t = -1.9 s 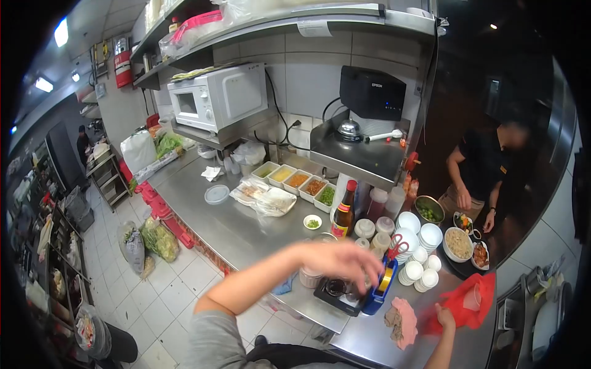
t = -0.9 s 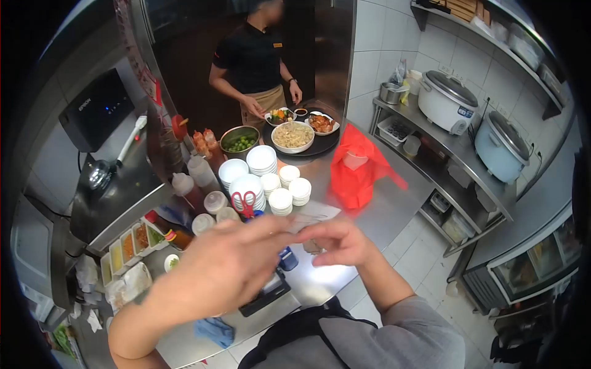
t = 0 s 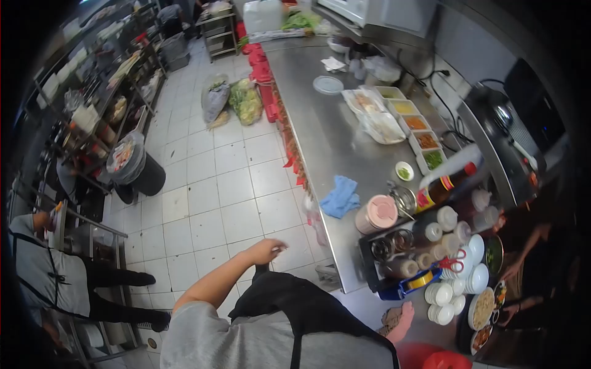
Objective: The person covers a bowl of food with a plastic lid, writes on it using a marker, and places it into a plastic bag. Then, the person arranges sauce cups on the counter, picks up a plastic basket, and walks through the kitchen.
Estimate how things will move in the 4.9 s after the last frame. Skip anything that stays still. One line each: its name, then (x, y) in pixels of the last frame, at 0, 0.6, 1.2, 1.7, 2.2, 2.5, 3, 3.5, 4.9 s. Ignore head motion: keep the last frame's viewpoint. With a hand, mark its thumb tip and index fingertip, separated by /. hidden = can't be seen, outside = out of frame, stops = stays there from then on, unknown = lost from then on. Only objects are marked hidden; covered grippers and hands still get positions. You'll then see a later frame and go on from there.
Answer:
left hand: (276, 254)/(283, 248) (206, 204)/(211, 201) (170, 187)/(172, 185) (186, 172)/(186, 175) (170, 102)/(170, 105) (165, 124)/(166, 128) (139, 105)/(139, 106) (147, 97)/(147, 99) (162, 59)/(162, 62)
right hand: (412, 306)/(404, 310) (384, 269)/(401, 257) (273, 55)/(279, 52) (210, 76)/(211, 76) (226, 81)/(230, 82) (208, 71)/(210, 72) (195, 78)/(197, 81) (196, 65)/(197, 66) (188, 39)/(189, 40)

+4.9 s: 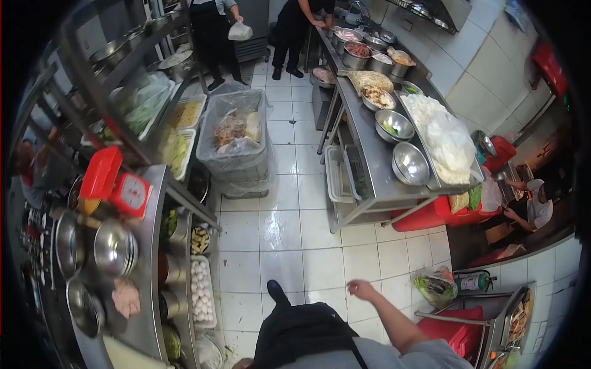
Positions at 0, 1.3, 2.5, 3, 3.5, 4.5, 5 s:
large white plastic basket: (338, 173) (337, 181) (335, 170) (307, 180) (290, 214) (278, 212) (287, 201)
small white plastic basket: hidden (345, 174) hidden (310, 169) (293, 208) (258, 96) (258, 96)
left hand: (255, 350)/(255, 351) (255, 232)/(256, 235) (278, 209)/(279, 210) (300, 184)/(292, 176) (276, 215)/(271, 209) (264, 212)/(254, 206) (251, 167)/(254, 177)
right hand: (349, 288)/(348, 285) (334, 195)/(336, 194) (337, 178)/(339, 177) (307, 191)/(308, 188) (279, 225)/(283, 225) (297, 164)/(307, 154) (304, 176)/(312, 179)

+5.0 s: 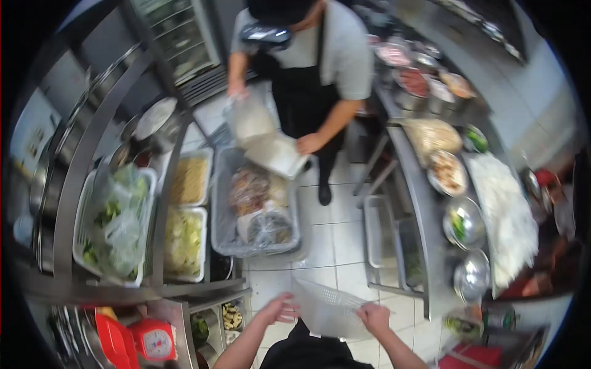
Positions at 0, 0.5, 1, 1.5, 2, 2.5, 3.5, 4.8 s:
large white plastic basket: (331, 309) (433, 280) (426, 335) outside outside hidden hidden hidden
left hand: (288, 296)/(293, 298) (281, 281)/(283, 274) (332, 301)/(334, 295) outside outside unknown
right hand: (357, 314)/(365, 314) (488, 314)/(477, 316) outside outside outside unknown

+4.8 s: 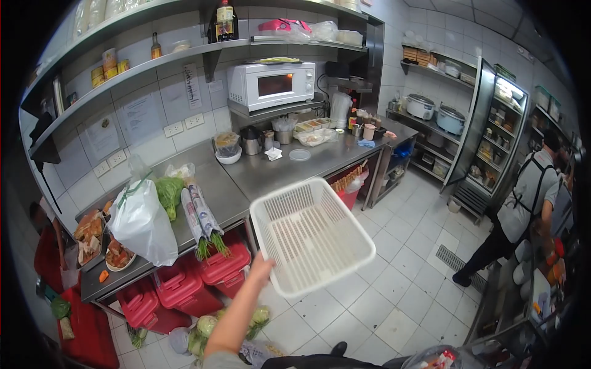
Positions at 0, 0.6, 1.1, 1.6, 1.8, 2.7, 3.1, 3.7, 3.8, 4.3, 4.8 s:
large white plastic basket: (310, 236) (257, 186) (253, 169) (253, 169) (253, 169) (253, 169) (253, 169) (253, 169) (253, 169) (253, 169) hidden
left hand: (274, 263)/(272, 248) (249, 199)/(248, 194) (270, 237)/(262, 237) (398, 322)/(403, 326) (407, 312)/(411, 313) outside outside unknown
right hand: outside (399, 283)/(398, 283) (364, 237)/(364, 239) (343, 220)/(340, 221) (343, 254)/(341, 257) (310, 316)/(310, 312) outside outside outside outside outside

